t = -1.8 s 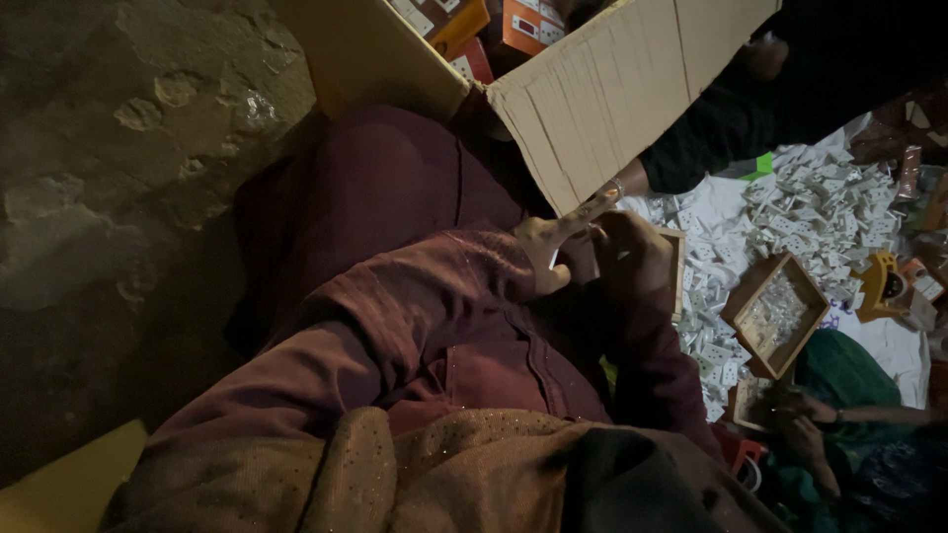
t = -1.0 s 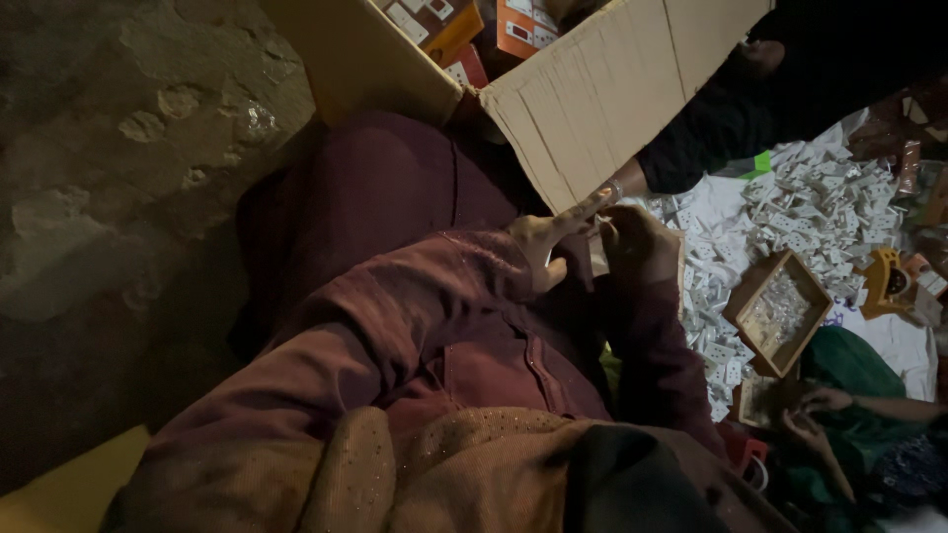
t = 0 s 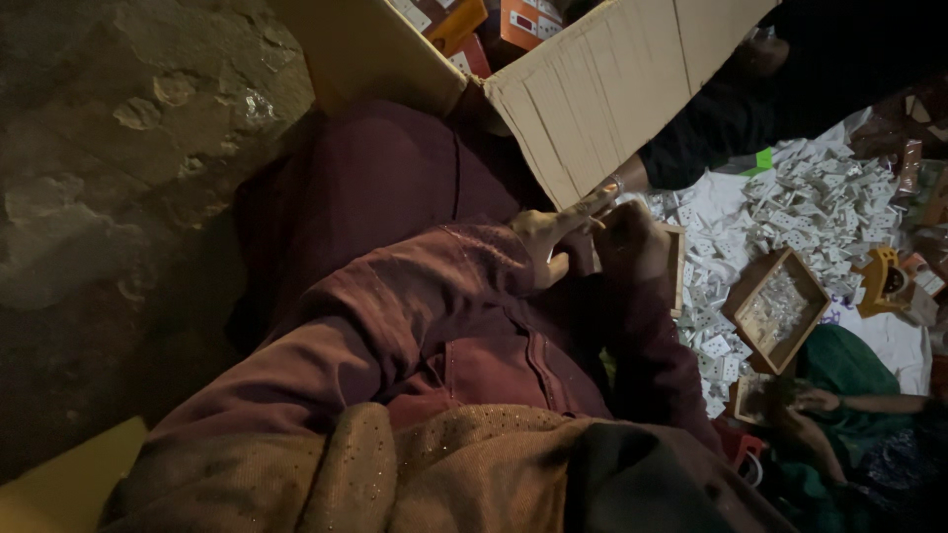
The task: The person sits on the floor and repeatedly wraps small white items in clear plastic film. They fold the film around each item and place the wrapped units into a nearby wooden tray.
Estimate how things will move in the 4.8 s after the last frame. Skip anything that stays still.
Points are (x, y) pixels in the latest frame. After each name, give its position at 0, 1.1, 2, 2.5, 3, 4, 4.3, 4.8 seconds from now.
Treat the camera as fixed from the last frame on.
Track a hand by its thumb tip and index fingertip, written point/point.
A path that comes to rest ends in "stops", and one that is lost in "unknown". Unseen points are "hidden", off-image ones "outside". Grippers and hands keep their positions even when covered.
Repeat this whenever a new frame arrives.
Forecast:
small white electrical socket: (551, 253) (542, 226) (551, 241) (551, 246) (544, 236) (542, 216) (542, 213) (546, 208)
clear plastic film wrapper: (587, 228) (566, 231) (575, 228) (576, 230) (564, 232) (561, 213) stops
left hand: (563, 254)/(609, 187) (564, 228)/(567, 154) (557, 248)/(593, 176) (559, 253)/(595, 180) (563, 242)/(569, 164) (572, 215)/(575, 164) (574, 213)/(576, 159) (577, 202)/(573, 165)
right hand: (596, 221)/(611, 221) (571, 234)/(580, 224) (590, 226)/(594, 222) (586, 223)/(593, 217) (577, 229)/(577, 211) (568, 248)/(575, 216) (568, 254)/(577, 246) (560, 260)/(592, 203)

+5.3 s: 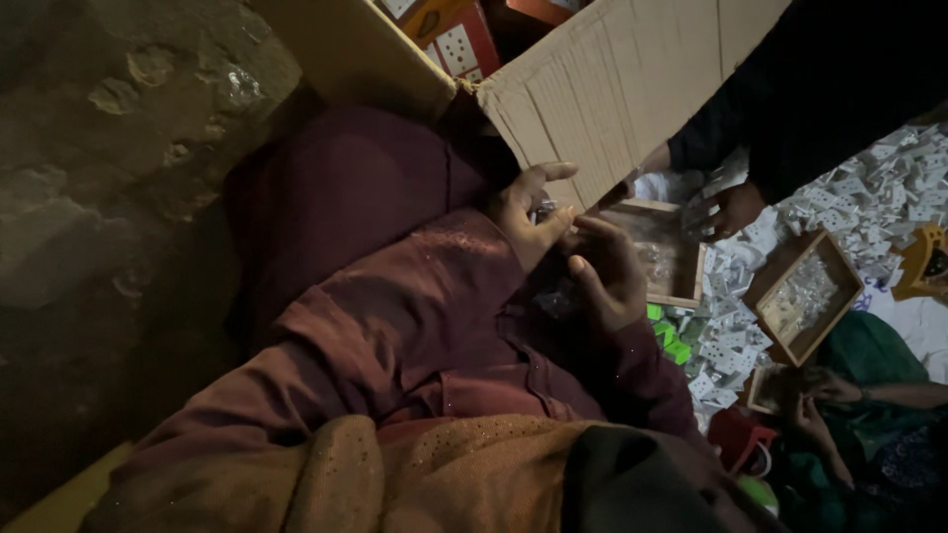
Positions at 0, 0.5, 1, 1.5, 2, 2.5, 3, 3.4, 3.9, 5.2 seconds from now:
small white electrical socket: (539, 213) (557, 237) (560, 248) (556, 247) (555, 248) (550, 240) (550, 248) (551, 247) (545, 243) (543, 220)
clear plastic film wrapper: (555, 212) (576, 227) (587, 235) (580, 231) (580, 236) (572, 229) (572, 234) (572, 232) (569, 228) (587, 216)
left hand: (570, 208)/(571, 165) (602, 229)/(600, 185) (608, 250)/(609, 180) (592, 253)/(601, 181) (587, 251)/(609, 197) (574, 240)/(597, 179) (572, 246)/(600, 187) (573, 244)/(603, 183) (566, 240)/(595, 173) (574, 209)/(583, 140)
right hand: (572, 262)/(581, 219) (581, 258)/(596, 218) (594, 251)/(609, 228) (593, 252)/(594, 232) (599, 247)/(596, 234) (581, 255)/(584, 223) (586, 247)/(585, 223) (585, 246)/(586, 224) (581, 244)/(579, 221) (601, 245)/(617, 208)

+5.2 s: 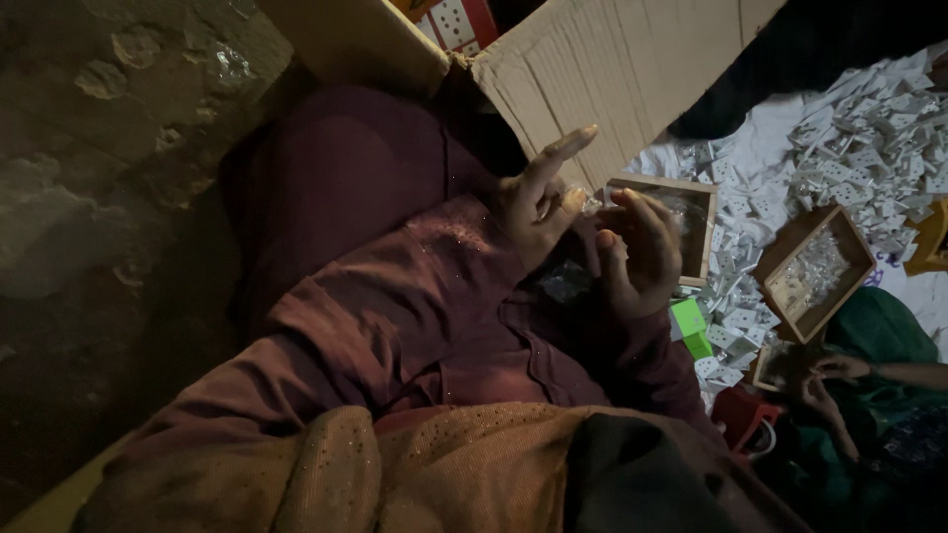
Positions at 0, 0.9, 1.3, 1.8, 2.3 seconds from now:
small white electrical socket: (545, 207) (562, 237) (555, 226) (546, 209) (548, 230)
clear plastic film wrapper: (591, 203) (590, 211) (584, 208) (584, 191) (563, 219)
left hand: (578, 195)/(587, 122) (575, 242)/(607, 147) (569, 224)/(590, 138) (572, 210)/(593, 149) (578, 169)/(584, 147)
right hand: (605, 232)/(622, 193) (605, 226)/(601, 209) (623, 242)/(619, 228) (590, 236)/(589, 228) (577, 221)/(583, 201)

